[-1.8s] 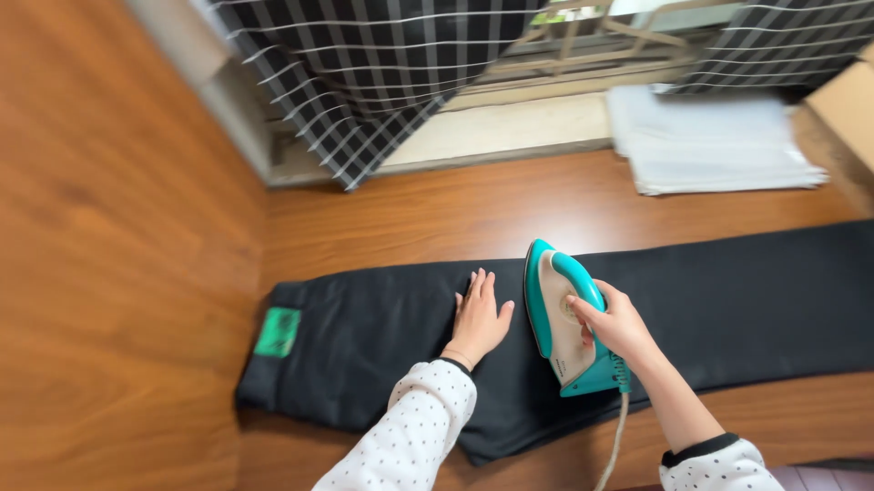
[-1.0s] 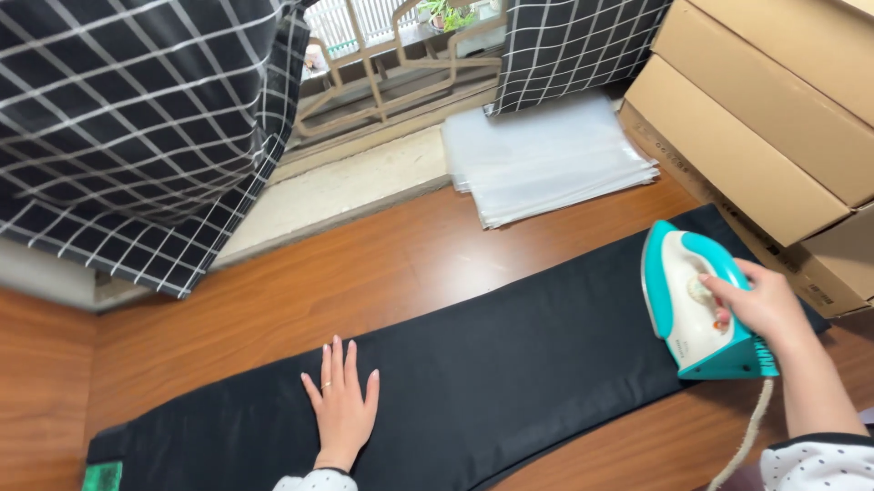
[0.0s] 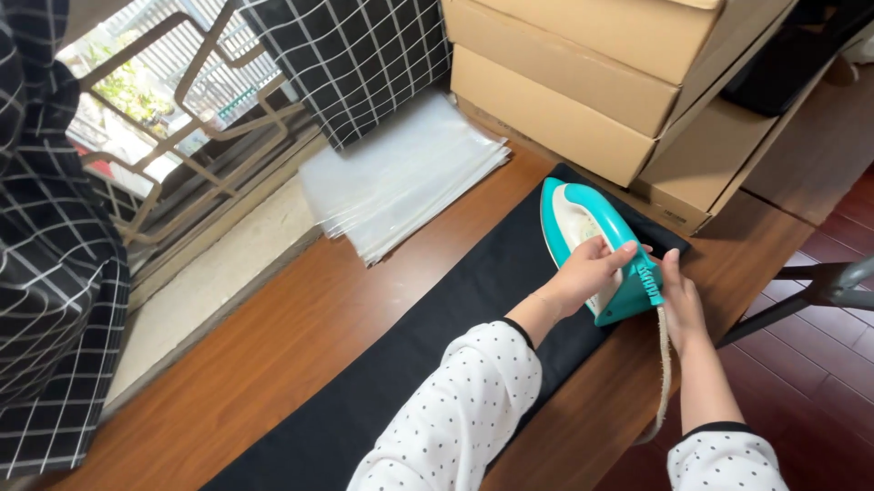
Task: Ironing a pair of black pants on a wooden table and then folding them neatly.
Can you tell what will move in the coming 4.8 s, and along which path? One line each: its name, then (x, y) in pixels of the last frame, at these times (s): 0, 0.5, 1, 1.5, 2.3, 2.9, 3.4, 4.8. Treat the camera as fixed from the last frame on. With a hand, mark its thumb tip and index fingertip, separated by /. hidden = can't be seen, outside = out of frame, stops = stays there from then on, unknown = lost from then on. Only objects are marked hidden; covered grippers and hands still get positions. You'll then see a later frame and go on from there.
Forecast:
teal and white iron: (595, 248) (484, 348) outside outside outside outside outside (641, 276)
left hand: (648, 238)/(638, 242) (521, 354)/(526, 349) outside outside outside outside outside (591, 334)/(582, 295)
right hand: (670, 246)/(633, 262) (652, 250)/(625, 263) (373, 423)/(371, 393) (345, 459)/(345, 421) outside outside outside (643, 246)/(661, 228)

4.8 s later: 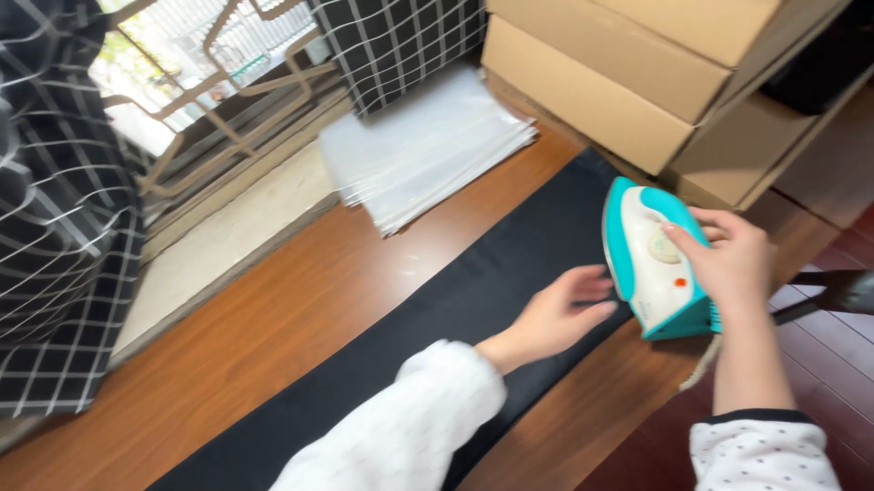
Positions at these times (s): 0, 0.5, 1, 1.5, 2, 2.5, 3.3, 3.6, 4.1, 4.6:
teal and white iron: (661, 259) (662, 252) (499, 375) outside outside outside (709, 388) (845, 251) (870, 235) (812, 280)
left hand: (611, 309)/(602, 272) (718, 262)/(714, 262) (561, 376)/(555, 346) outside outside outside (495, 440)/(488, 406) (417, 377)/(380, 352) (410, 386)/(378, 355) (409, 387)/(383, 357)
right hand: (666, 229)/(686, 212) (800, 287)/(742, 280) (650, 304)/(618, 301) (464, 384)/(466, 359) (476, 362)/(481, 339) (431, 416)/(429, 399) (736, 422)/(739, 372) (846, 318)/(871, 276) (840, 298)/outside (562, 322)/(558, 302)

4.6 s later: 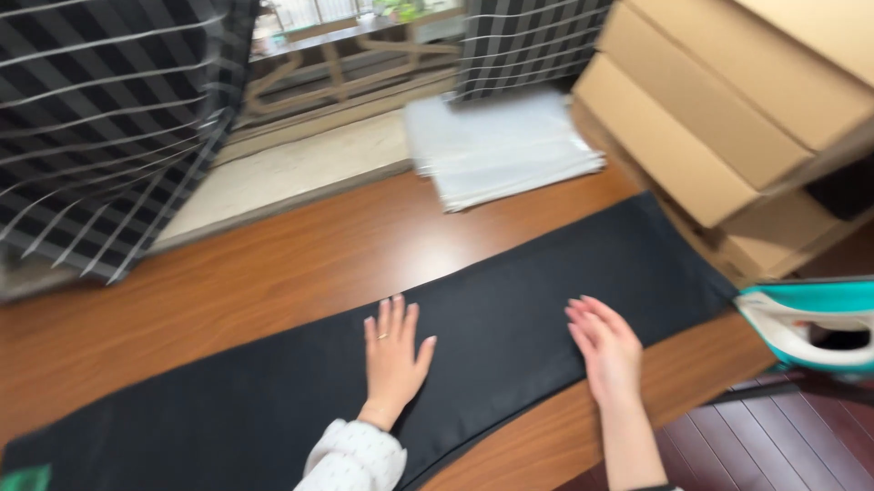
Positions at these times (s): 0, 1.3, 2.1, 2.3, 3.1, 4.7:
black pants: (382, 379) (426, 427) (413, 356) (410, 343) (482, 362) (364, 461)
left hand: (431, 338)/(414, 306) outside outside outside (210, 416)/(183, 387) outside

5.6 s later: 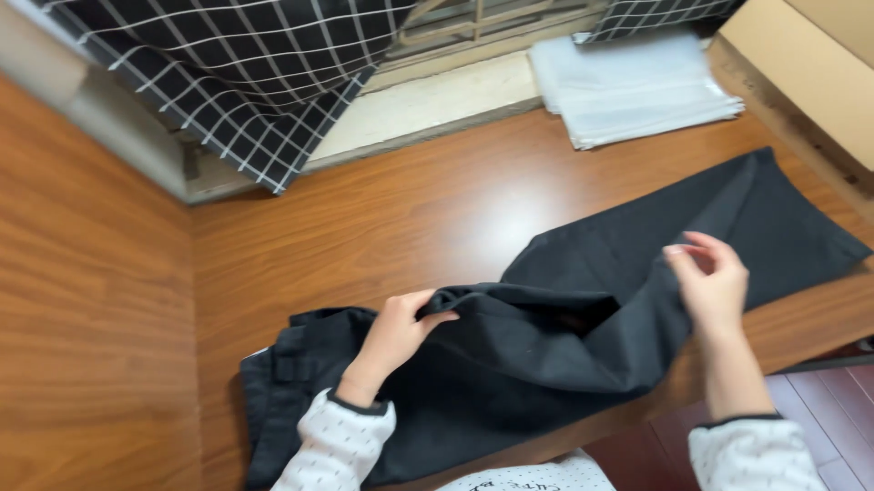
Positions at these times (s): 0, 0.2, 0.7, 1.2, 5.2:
black pants: (546, 348) (545, 343) (492, 316) (477, 324) (519, 293)
left hand: (457, 314)/(452, 308) (441, 305)/(438, 307) (314, 296)/(310, 295) (304, 290)/(306, 291) (281, 442)/(237, 467)
right hand: (667, 250)/(681, 241) (722, 219)/(753, 230) (796, 256)/(787, 234) (805, 335)/(853, 305) unknown

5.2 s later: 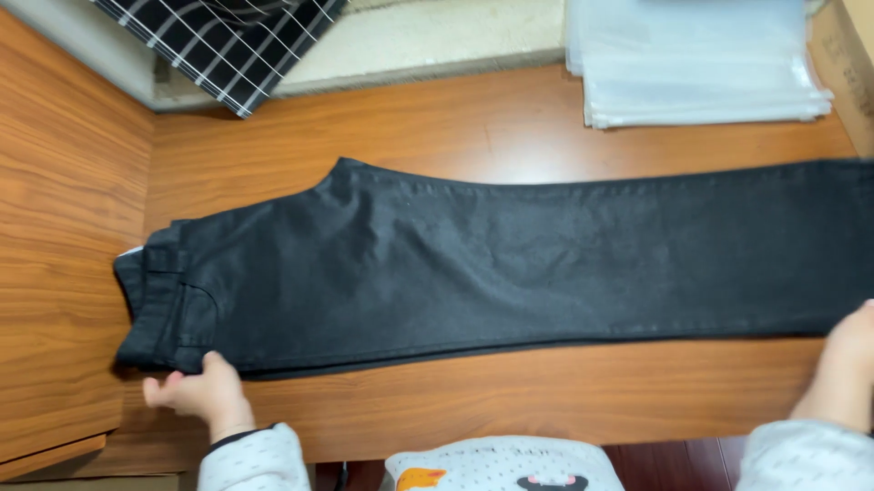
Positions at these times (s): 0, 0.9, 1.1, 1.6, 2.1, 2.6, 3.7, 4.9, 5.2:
left hand: (212, 355)/(164, 368) (504, 284)/(482, 236) (544, 273)/(525, 222) (561, 267)/(543, 217) (360, 225)/(342, 188) (210, 274)/(172, 244) (509, 257)/(505, 216) (521, 250)/(518, 212) (521, 251)/(518, 214)

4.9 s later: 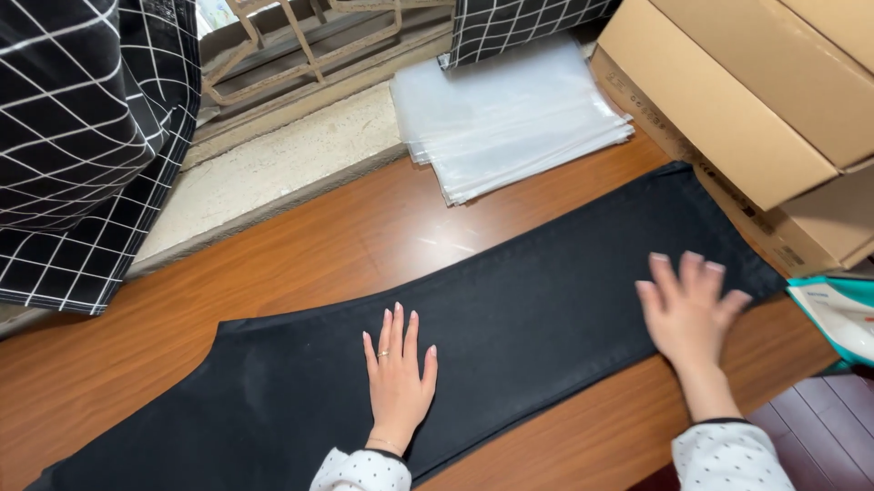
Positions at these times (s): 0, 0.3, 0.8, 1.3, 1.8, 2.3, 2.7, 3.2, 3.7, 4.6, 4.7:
teal and white iron: (839, 316) (839, 316) outside outside outside outside outside (277, 457) (350, 439) (714, 244) (722, 242)
left hand: (432, 349)/(415, 314) (433, 350)/(416, 315) (428, 349)/(418, 318) (265, 458)/(274, 435) outside outside outside outside/(196, 465) (303, 359)/(282, 331) stops
right hand: (645, 289)/(658, 260) (798, 387)/(852, 379) outside outside/(555, 472) outside outside (243, 434)/(266, 436) (291, 394)/(313, 386) (343, 393)/(368, 351) (705, 212)/(708, 216) (712, 211)/(716, 213)

